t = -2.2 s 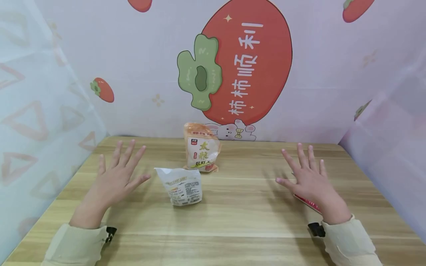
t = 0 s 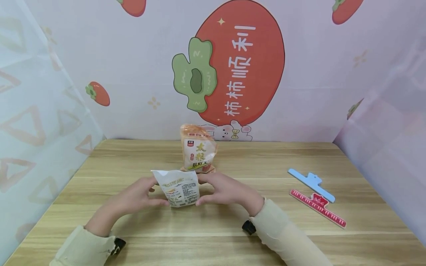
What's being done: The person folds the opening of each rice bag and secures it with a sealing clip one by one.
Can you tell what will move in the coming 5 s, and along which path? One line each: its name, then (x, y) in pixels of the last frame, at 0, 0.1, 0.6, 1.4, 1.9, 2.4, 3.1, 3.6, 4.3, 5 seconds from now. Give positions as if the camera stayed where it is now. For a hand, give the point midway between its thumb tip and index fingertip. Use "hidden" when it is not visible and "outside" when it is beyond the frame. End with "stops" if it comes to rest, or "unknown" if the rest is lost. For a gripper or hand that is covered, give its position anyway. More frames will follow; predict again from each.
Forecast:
white rice bag: (179, 188) (179, 188) (179, 188) (192, 189) (201, 193) (210, 198) (225, 209) stops
left hand: (172, 193) (173, 194) (173, 194) (183, 195) (192, 200) (201, 205) (213, 216) (217, 218) (217, 216) (216, 193)
right hand: (191, 193) (190, 194) (190, 193) (202, 196) (211, 200) (220, 206) (234, 219) (237, 215) (234, 193) (233, 192)

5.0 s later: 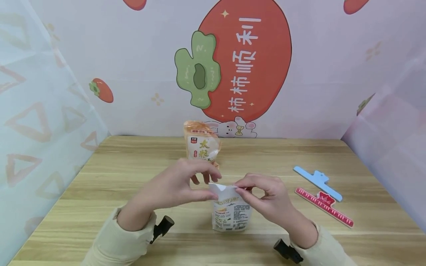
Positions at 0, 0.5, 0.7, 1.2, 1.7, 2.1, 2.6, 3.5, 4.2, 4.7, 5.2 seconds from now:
left hand: (219, 192) (223, 192) (223, 190) (228, 193) (229, 192) (228, 190) (225, 188) (228, 188) (227, 188) (229, 189) (229, 193)

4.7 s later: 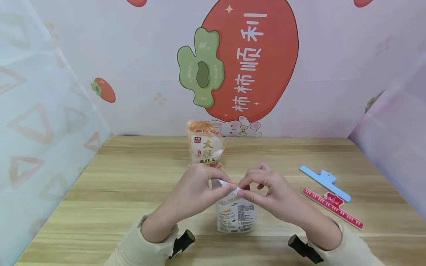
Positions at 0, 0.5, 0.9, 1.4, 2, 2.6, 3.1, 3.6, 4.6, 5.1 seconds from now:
left hand: (235, 190) (235, 195) (229, 195) (231, 194) (232, 197) (228, 196) (229, 195) (233, 192) stops
right hand: (238, 195) (239, 197) (239, 197) (244, 203) (246, 207) (235, 196) (243, 202) (248, 201) (255, 199) (286, 194)

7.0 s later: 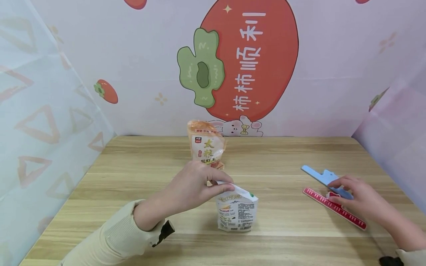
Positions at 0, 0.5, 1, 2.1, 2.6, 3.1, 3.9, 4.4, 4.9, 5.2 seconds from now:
red piano-pattern sealing clip: (335, 206) (335, 206) (335, 206) (320, 197) (298, 189) (280, 185) (271, 199) (271, 201) (267, 201) (264, 200)
right hand: (330, 195) (331, 199) (332, 200) (322, 193) (299, 184) (287, 184) (277, 197) (276, 199) (270, 199) (267, 197)

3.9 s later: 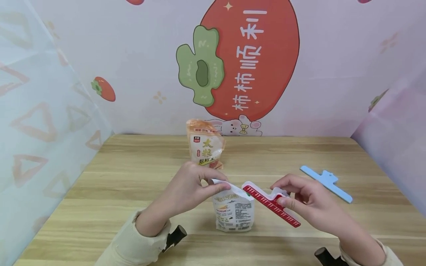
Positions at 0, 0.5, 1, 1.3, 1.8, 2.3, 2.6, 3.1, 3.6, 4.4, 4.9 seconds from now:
red piano-pattern sealing clip: (272, 202) (273, 205) (268, 205) (265, 203) (262, 202) (261, 202) (260, 202) (255, 199) (250, 199) (246, 195) (238, 192)
left hand: (230, 189) (230, 190) (231, 190) (230, 189) (232, 190) (230, 192) (220, 187) (221, 185) (221, 188) (219, 194) (221, 194)
right hand: (277, 198) (275, 201) (269, 200) (266, 198) (263, 198) (263, 197) (262, 197) (258, 195) (254, 194) (250, 192) (243, 189)

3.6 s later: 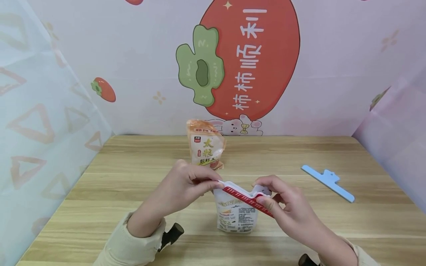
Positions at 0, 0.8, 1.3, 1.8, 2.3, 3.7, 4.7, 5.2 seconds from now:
red piano-pattern sealing clip: (251, 199) (247, 195) (239, 192) (236, 191) (237, 188) (238, 195) (239, 192) (243, 186)
left hand: (222, 188) (220, 195) (222, 195) (223, 195) (223, 192) (222, 216) (225, 214) (228, 210)
right hand: (255, 194) (251, 192) (244, 189) (241, 188) (244, 195) (254, 215) (252, 219) (255, 213)

